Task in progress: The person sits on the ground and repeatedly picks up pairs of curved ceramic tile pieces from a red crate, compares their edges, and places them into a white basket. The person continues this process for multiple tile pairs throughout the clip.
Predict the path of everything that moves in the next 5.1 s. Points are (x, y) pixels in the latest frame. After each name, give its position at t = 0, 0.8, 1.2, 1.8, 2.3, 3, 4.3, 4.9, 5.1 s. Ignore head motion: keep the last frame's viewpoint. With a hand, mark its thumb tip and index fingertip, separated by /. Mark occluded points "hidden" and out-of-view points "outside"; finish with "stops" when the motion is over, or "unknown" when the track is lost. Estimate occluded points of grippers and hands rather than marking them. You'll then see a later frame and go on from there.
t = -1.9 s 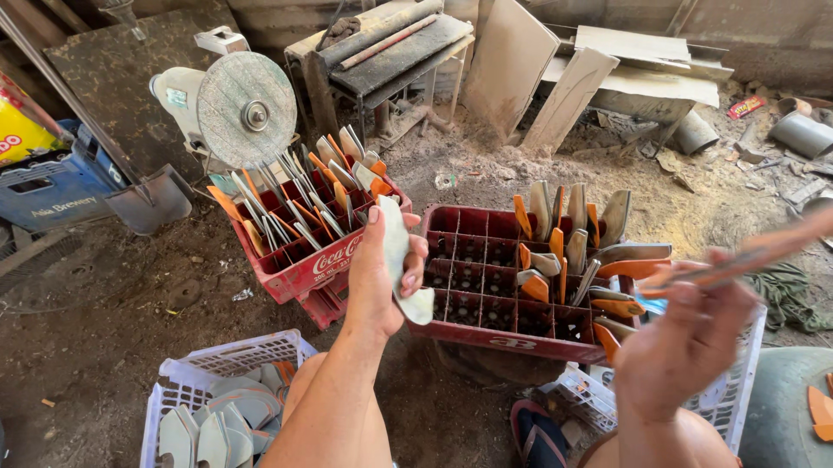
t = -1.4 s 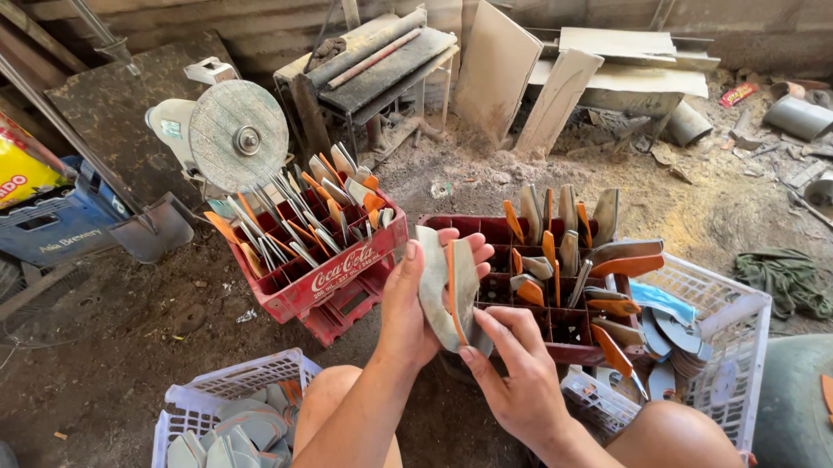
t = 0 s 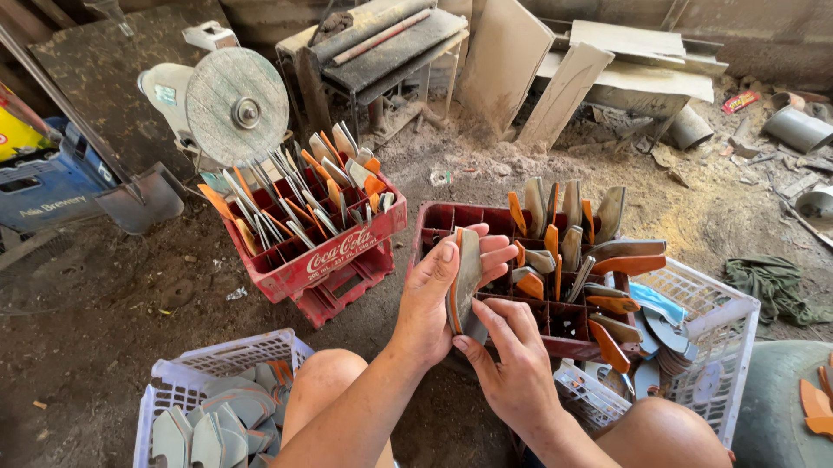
pale grey curved tile piece: (453, 292) (454, 289) hidden hidden hidden hidden (447, 290) (460, 301) (465, 305)
grey and orange curved tile pair: (467, 279) (465, 283) (433, 284) (435, 285) (434, 286) (428, 292) (450, 290) (452, 329) (450, 337)
left hand: (446, 247)/(483, 227) (444, 249)/(481, 233) (404, 225)/(440, 222) (410, 227)/(447, 226) (410, 229)/(445, 228) (412, 230)/(450, 233) (459, 250)/(479, 245) (453, 241)/(454, 280) (458, 246)/(454, 283)
right hand: (458, 340)/(476, 302) (457, 341)/(474, 305) (448, 356)/(467, 298) (449, 355)/(462, 308) (443, 362)/(462, 301) (444, 362)/(460, 306) (457, 336)/(461, 327) (462, 313)/(462, 338) (461, 314)/(461, 341)

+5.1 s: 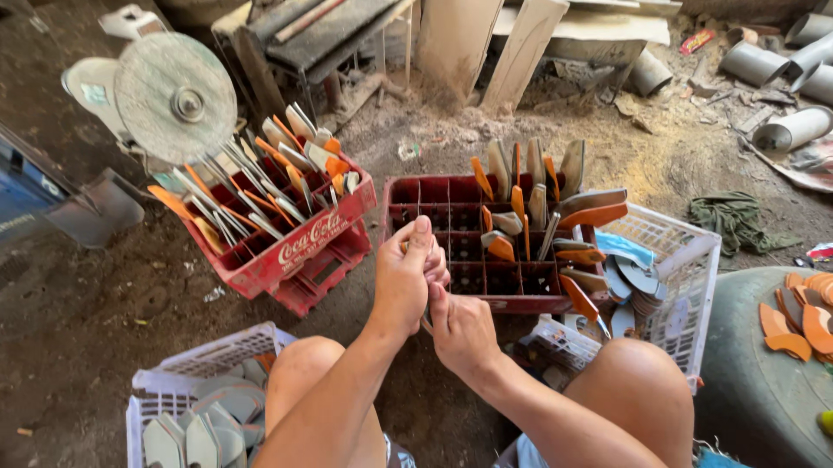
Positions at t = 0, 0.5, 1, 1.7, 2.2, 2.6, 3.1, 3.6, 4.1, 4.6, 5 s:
pale grey curved tile piece: (435, 280) (447, 288) (438, 275) (444, 274) (443, 300) (438, 306) (438, 296) (434, 297) (464, 232) (212, 386) (203, 438)
grey and orange curved tile pair: (426, 312) (453, 285) (443, 274) (449, 270) (443, 300) (438, 306) (438, 296) (435, 297) (469, 227) (212, 386) (203, 438)
left hand: (423, 222)/(423, 259) (423, 220)/(449, 223) (426, 225)/(449, 233) (424, 224)/(435, 231) (393, 210)/(413, 257) (399, 211)/(407, 262) (384, 211)/(435, 223) (424, 227)/(419, 260) (487, 236)/(478, 210) (233, 398)/(195, 366) (234, 431)/(177, 445)
right hand: (435, 289)/(439, 315) (472, 273)/(446, 320) (440, 303)/(446, 326) (469, 280)/(436, 298) (483, 275)/(434, 309) (470, 278)/(443, 317) (472, 273)/(449, 331) (428, 314)/(428, 296) (478, 275)/(477, 260) (456, 316)/(470, 275) (454, 316)/(460, 294)

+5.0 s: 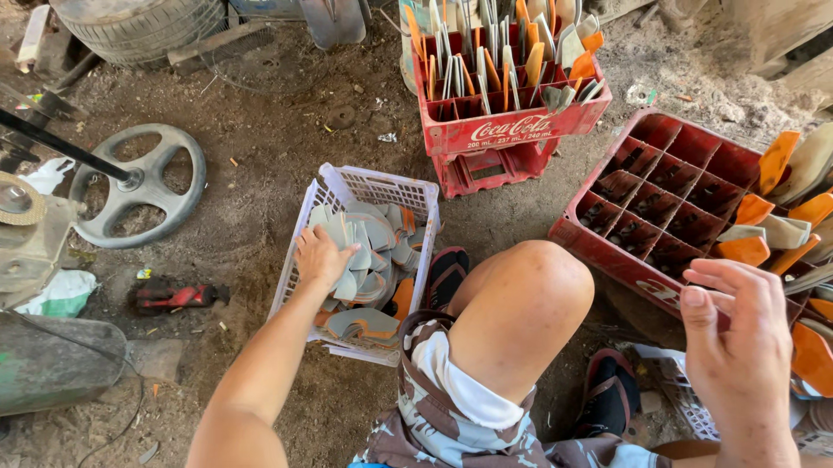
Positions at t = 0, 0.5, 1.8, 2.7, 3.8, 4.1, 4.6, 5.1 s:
orange curved tile piece: (812, 358) (812, 358) (821, 356) (765, 190) outside outside (813, 248) outside
grey curved tile piece: hidden hidden hidden (772, 253) (765, 243) (741, 229) (763, 191) (710, 209)
pale grey curved tile piece: hidden hidden hidden (776, 260) (777, 243) (753, 229) (776, 193) outside
left hand: (360, 246)/(318, 229) (342, 271)/(324, 253) (826, 364)/outside (796, 187)/(832, 204) (786, 196)/(803, 185) (760, 178)/(776, 170) (777, 151)/(764, 152) (739, 143)/(780, 151)
right hand: (687, 283)/(705, 265) (694, 286)/(707, 268) outside (803, 281)/(751, 255) (824, 291)/(827, 276) outside (746, 263)/(767, 248) outside/(805, 261)

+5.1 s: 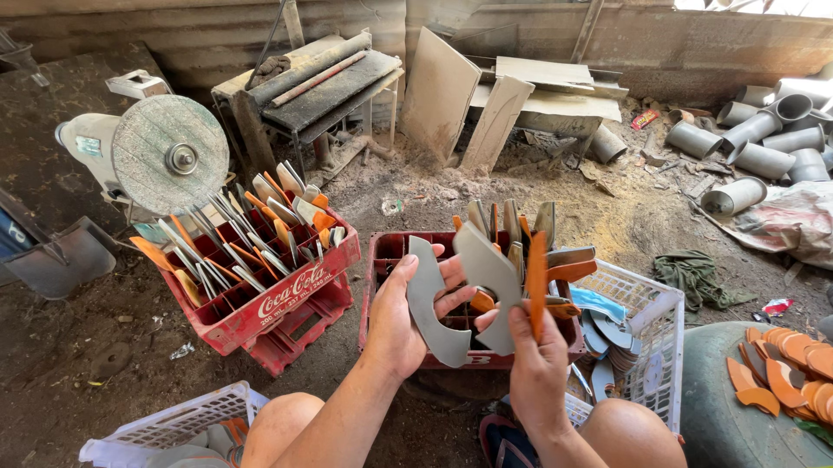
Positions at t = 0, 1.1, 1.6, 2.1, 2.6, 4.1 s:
orange curved tile piece: (536, 283) (462, 313) (456, 335) (433, 312) (432, 308) (469, 296)
grey curved tile piece: (427, 306) (448, 371) (441, 374) (434, 367) (438, 368) (427, 338)
pale grey curved tile piece: (493, 279) (476, 319) (472, 311) (467, 302) (450, 312) (497, 282)
left hand: (409, 260)/(438, 250) (462, 287)/(474, 285) (457, 285)/(473, 283) (410, 253)/(453, 266) (419, 266)/(429, 239) (421, 255)/(434, 250)
right hand: (518, 308)/(497, 306) (456, 360)/(469, 288) (492, 312)/(480, 300) (459, 346)/(479, 318) (439, 355)/(458, 325) (482, 323)/(475, 327)

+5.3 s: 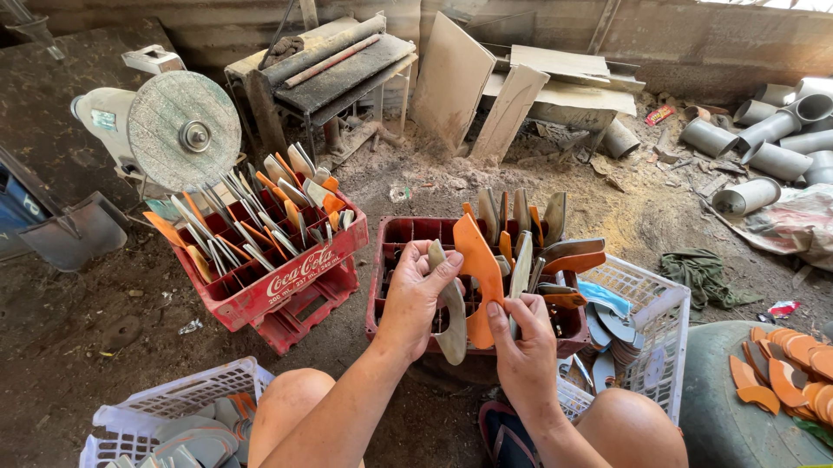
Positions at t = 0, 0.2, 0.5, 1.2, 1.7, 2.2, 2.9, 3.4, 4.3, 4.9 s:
orange curved tile piece: (483, 276) (470, 276) (456, 279) (438, 270) (391, 260) (422, 274) (427, 282) stops
grey curved tile piece: (450, 306) (451, 310) (440, 309) (435, 290) (450, 281) (432, 272) (441, 279) stops
pale grey curved tile piece: (521, 273) (517, 276) (506, 275) (524, 275) (529, 277) (492, 273) stops
left hand: (453, 257)/(445, 253) (456, 257)/(452, 250) (453, 252)/(450, 242) (395, 249)/(405, 238) (357, 224)/(384, 215) (403, 244)/(422, 221) (424, 250)/(446, 216) (428, 258)/(453, 224) (428, 267)/(435, 215) (425, 255)/(440, 225)
right hand: (489, 308)/(492, 306) (479, 312)/(485, 300) (457, 325)/(476, 298) (464, 320)/(482, 300) (484, 327)/(496, 316) (447, 340)/(467, 302) (449, 342)/(465, 305) (453, 340)/(466, 310) (452, 343)/(466, 311) (447, 344)/(462, 310)

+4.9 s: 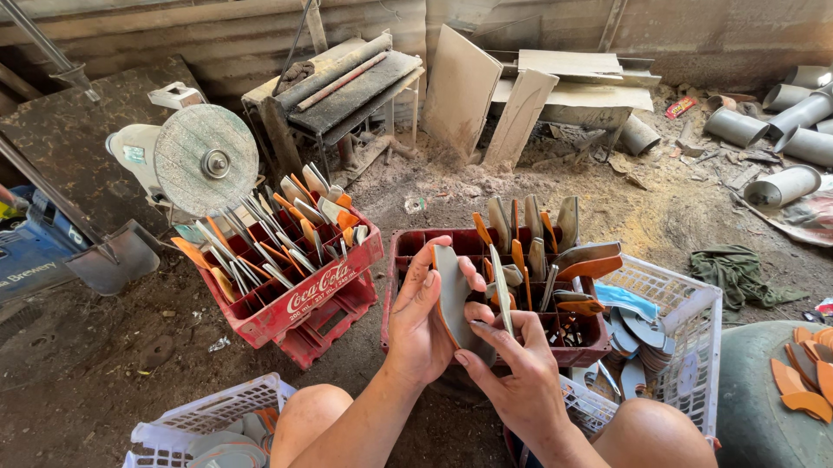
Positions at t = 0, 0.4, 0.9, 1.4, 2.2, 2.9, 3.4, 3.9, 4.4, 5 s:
orange curved tile piece: (440, 299) (433, 306) (416, 299) (421, 302) (414, 311) (457, 337) (443, 337) (514, 270) (458, 295) (458, 297)
grey curved tile piece: (454, 296) (445, 302) (424, 297) (428, 299) (417, 309) (460, 335) (452, 339) (519, 267) (471, 292) (468, 294)
pale grey curved tile piece: (501, 289) (512, 289) (512, 287) (488, 300) (487, 304) (489, 291) (441, 291) (418, 283) (450, 301) (454, 307)
left hand: (432, 270)/(447, 239) (415, 262)/(434, 232) (394, 255)/(411, 226) (404, 254)/(427, 228) (385, 242)/(427, 259) (452, 259)/(482, 247) (404, 247)/(426, 253) (391, 241)/(424, 231) (431, 261)/(479, 254) (440, 267)/(478, 257)
right hand: (460, 357)/(474, 322) (458, 362)/(477, 320) (455, 368)/(479, 308) (453, 376)/(474, 326) (446, 379)/(468, 332) (499, 338)/(515, 295) (475, 347)/(506, 286) (510, 318)/(522, 297) (469, 345)/(487, 314) (462, 350)/(481, 317)

